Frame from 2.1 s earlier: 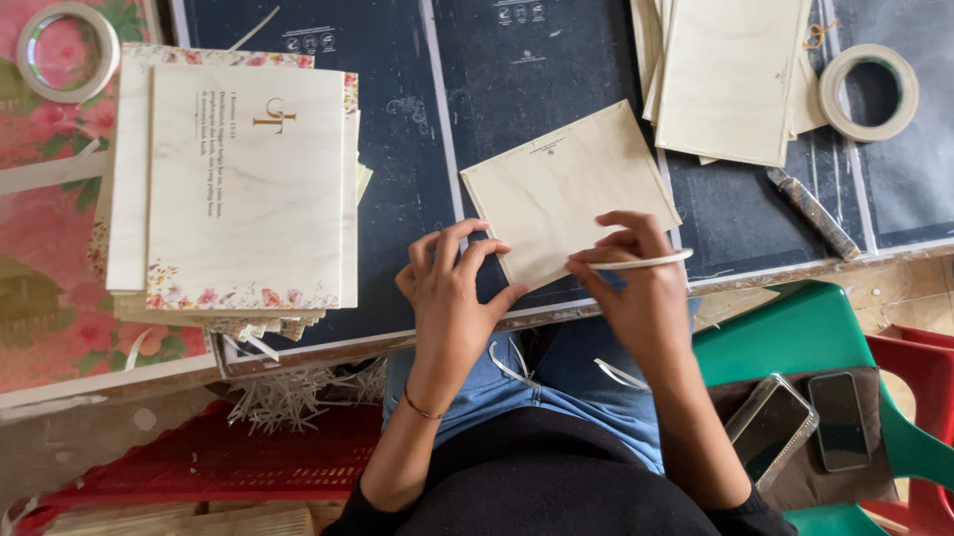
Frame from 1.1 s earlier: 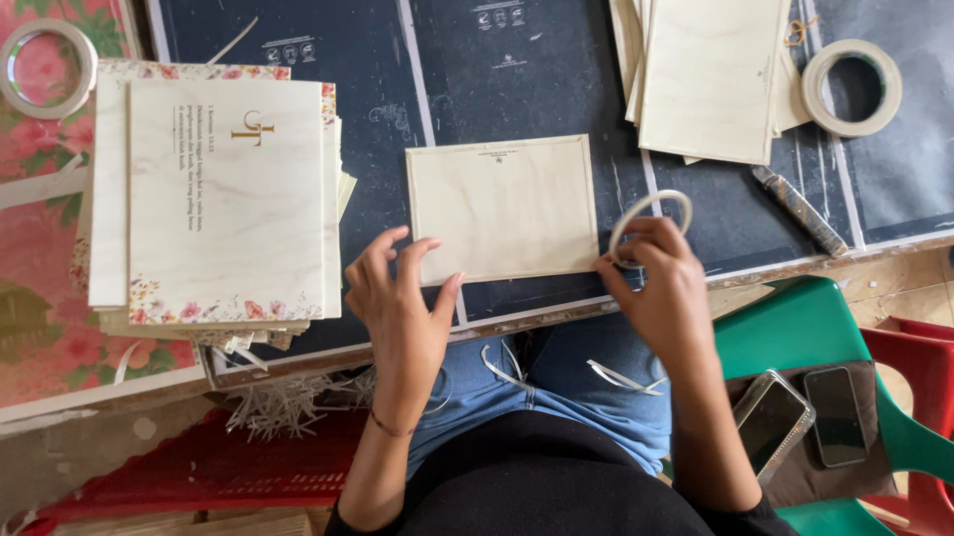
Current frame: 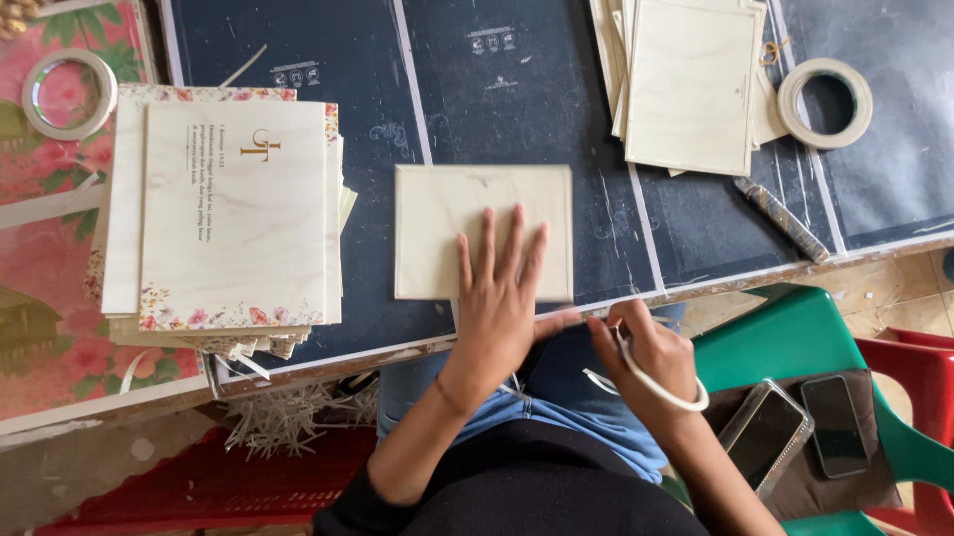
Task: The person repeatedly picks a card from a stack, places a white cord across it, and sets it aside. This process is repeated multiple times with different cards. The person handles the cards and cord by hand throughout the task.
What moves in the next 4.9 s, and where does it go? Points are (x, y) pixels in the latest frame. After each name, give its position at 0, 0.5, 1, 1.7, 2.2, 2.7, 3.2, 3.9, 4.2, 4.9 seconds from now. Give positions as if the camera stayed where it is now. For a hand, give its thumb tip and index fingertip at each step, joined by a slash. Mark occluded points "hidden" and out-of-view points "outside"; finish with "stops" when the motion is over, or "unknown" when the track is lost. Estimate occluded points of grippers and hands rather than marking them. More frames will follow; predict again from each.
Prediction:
cream marbled invitation card: (483, 232) (634, 151) (689, 100) stops
cream marbled invitation card: (234, 216) (234, 216) (267, 209) (239, 226) (255, 218) (506, 232) (504, 228) (506, 230) (507, 229) (526, 220)
thin white tape roll: (662, 372) (759, 309) (767, 244) (756, 289) (733, 294) (648, 340) (571, 344) (650, 324) (678, 302) (594, 352)
left hand: (590, 318)/(545, 230) (456, 284)/(395, 214) (346, 273)/(313, 233) (314, 270)/(263, 242) (223, 307)/(232, 284) (477, 290)/(458, 244) (479, 327)/(473, 310) (484, 339)/(464, 313) (485, 336)/(463, 312) (512, 304)/(477, 268)
right hand: (592, 326)/(612, 322) (693, 253)/(741, 254) (721, 170)/(761, 174) (697, 229)/(731, 225) (690, 245)/(710, 244) (575, 290)/(577, 284) (492, 338)/(502, 329) (579, 295)/(582, 289) (605, 278)/(616, 274) (526, 325)/(540, 328)

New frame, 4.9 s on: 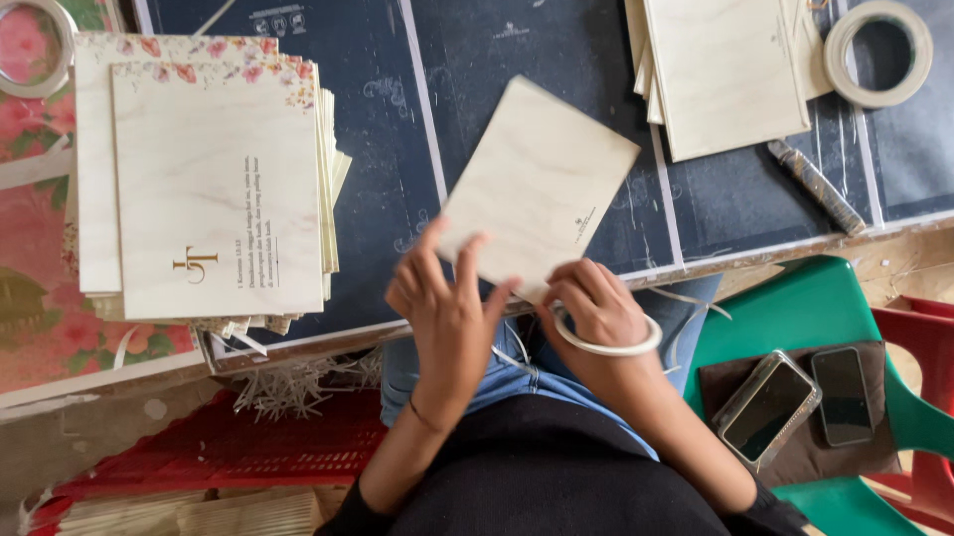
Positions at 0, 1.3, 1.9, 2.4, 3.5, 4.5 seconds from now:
cream marbled invitation card: (537, 191) (554, 199) (550, 194) (539, 175) (517, 162) (519, 167)
thin white tape roll: (607, 333) (628, 289) (740, 242) (639, 297) (587, 289) (685, 251)
left hand: (520, 282)/(484, 244) (501, 297)/(482, 275) (496, 296)/(477, 272) (518, 233)/(505, 211) (518, 282)/(480, 234) (510, 282)/(485, 239)
right hand: (534, 304)/(550, 307) (557, 264)/(559, 258) (659, 217)/(675, 216) (573, 273)/(578, 275) (516, 262)/(529, 262) (623, 222)/(633, 221)

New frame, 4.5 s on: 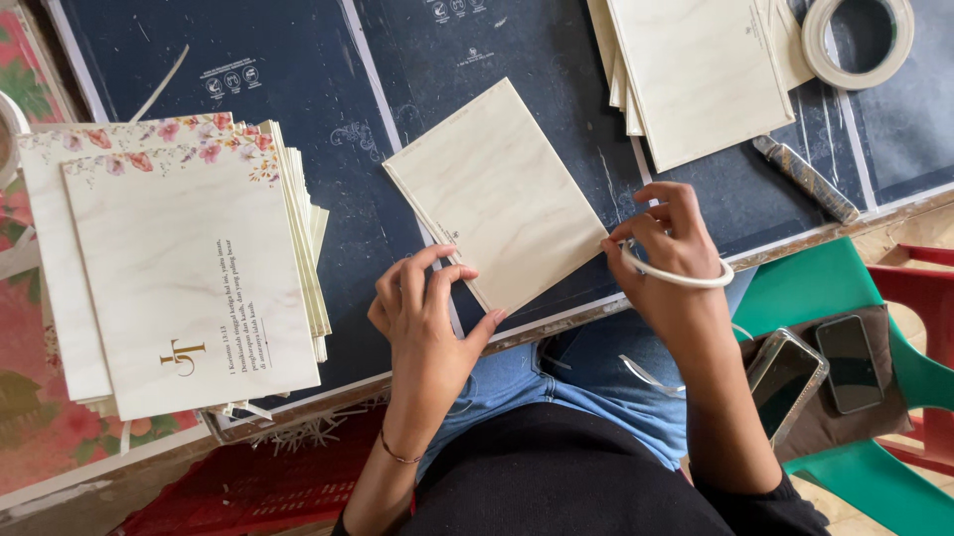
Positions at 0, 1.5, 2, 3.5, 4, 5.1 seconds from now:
cream marbled invitation card: (498, 201) (475, 201) (470, 193) (494, 208) (494, 207) (461, 216)
thin white tape roll: (677, 268) (554, 303) (671, 195) (677, 321) (708, 227) (631, 304)
left hand: (504, 317)/(473, 280) (485, 322)/(439, 292) (481, 320)/(439, 293) (474, 316)/(446, 290) (472, 316)/(443, 289) (502, 286)/(473, 258)
right hand: (611, 243)/(621, 241) (482, 303)/(496, 294) (584, 185)/(591, 180) (580, 300)/(594, 301) (633, 205)/(639, 201) (573, 267)/(575, 276)

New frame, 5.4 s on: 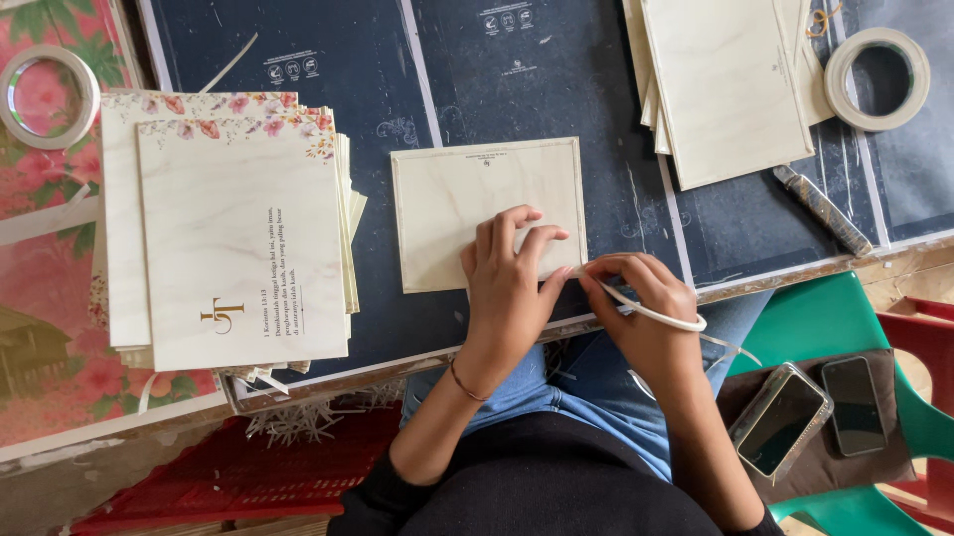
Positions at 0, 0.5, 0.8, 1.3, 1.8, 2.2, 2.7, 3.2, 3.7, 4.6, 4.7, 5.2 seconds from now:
cream marbled invitation card: (489, 214) (523, 219) (524, 220) (523, 224) (520, 223) (522, 221) (522, 214) (505, 213) stops
thin white tape roll: (651, 307) (679, 319) (647, 346) (604, 382) (571, 425) (662, 390) (567, 429) (712, 255) (690, 242) (668, 330) (672, 332) (715, 391)
left hand: (567, 273)/(558, 241) (532, 298)/(534, 242) (534, 291)/(533, 236) (534, 286)/(533, 233) (531, 280)/(532, 227) (492, 314)/(504, 270) (488, 298)/(503, 265) (487, 307)/(489, 266) (488, 303)/(489, 266) (571, 281)/(564, 228) (573, 280)/(559, 229) (584, 274)/(555, 199)
right hand: (584, 276)/(593, 272) (618, 272)/(623, 280) (597, 293)/(598, 300) (547, 331)/(547, 341) (495, 446)/(502, 443) (558, 368)/(597, 378) (484, 448)/(513, 452) (620, 234)/(635, 234) (618, 227)/(627, 226) (603, 282)/(605, 279) (611, 277)/(607, 267) (623, 352)/(629, 356)

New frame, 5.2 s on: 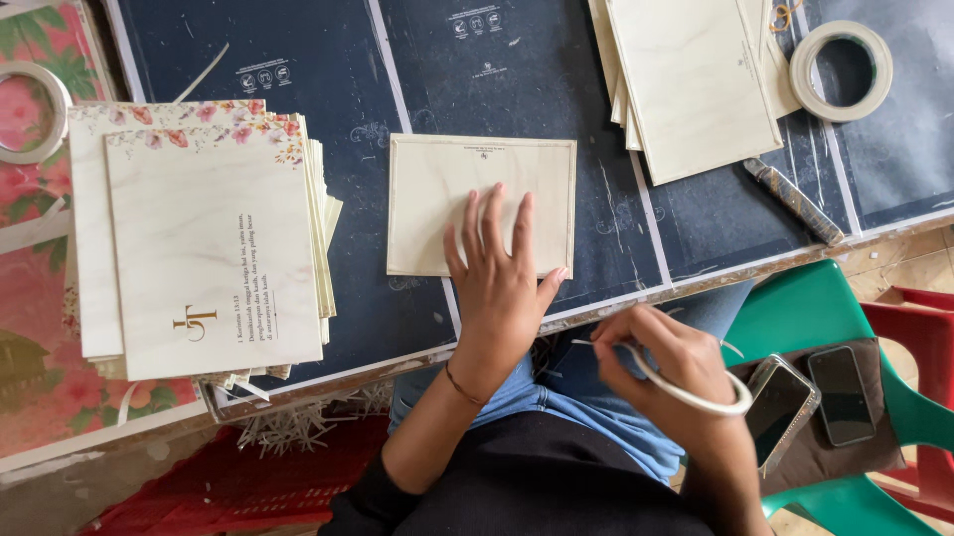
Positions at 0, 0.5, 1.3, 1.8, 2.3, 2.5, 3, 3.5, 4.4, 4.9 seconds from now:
cream marbled invitation card: (481, 205) (550, 246) (700, 95) stops
cream marbled invitation card: (215, 249) (215, 249) (448, 198) (477, 225) (477, 221) (473, 221) (476, 220) (526, 218) (510, 213) (509, 213)
thin white tape roll: (690, 381) (713, 345) (755, 307) (557, 337) (549, 335) (571, 339) (654, 293) (617, 339) (566, 334) (561, 323)
left hand: (563, 270)/(530, 197) (489, 319)/(477, 260) (429, 282)/(378, 229) (457, 324)/(444, 316) (460, 331)/(442, 312) (461, 332)/(442, 312) (463, 330)/(442, 313) (456, 290)/(443, 268) (475, 322)/(453, 287) (483, 323)/(455, 288)
right hand: (600, 346)/(606, 350) (622, 297)/(666, 275) (690, 233)/(695, 228) (478, 334)/(487, 327) (474, 326)/(486, 319) (497, 307)/(502, 280) (577, 267)/(590, 266) (548, 328)/(559, 332) (491, 306)/(502, 305) (488, 308)/(501, 302)

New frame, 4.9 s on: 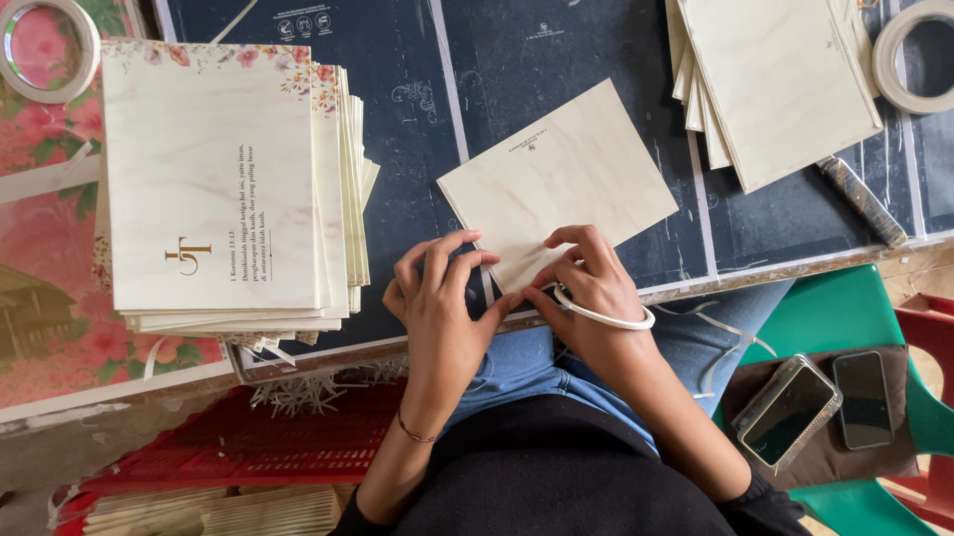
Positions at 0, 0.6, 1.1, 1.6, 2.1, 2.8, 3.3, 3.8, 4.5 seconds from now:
cream marbled invitation card: (556, 191) (558, 192) (558, 190) (560, 202) (561, 200) (571, 187) (536, 171) stops
thin white tape roll: (604, 310) (772, 224) (751, 228) (756, 252) (757, 251) (717, 294) (604, 341) (623, 313) (682, 266)
left hand: (520, 304)/(495, 266) (521, 301)/(496, 266) (520, 299)/(498, 265) (508, 301)/(505, 257) (508, 301)/(505, 256) (470, 243)/(464, 208) (518, 265)/(505, 259) (526, 296)/(504, 265) (529, 295)/(500, 268)
right hand: (528, 289)/(541, 283) (683, 198)/(700, 193) (681, 202)/(694, 198) (673, 231)/(686, 234) (680, 233)/(688, 234) (641, 266)/(652, 271) (520, 310)/(538, 249) (544, 276)/(555, 277) (605, 250)/(606, 244)

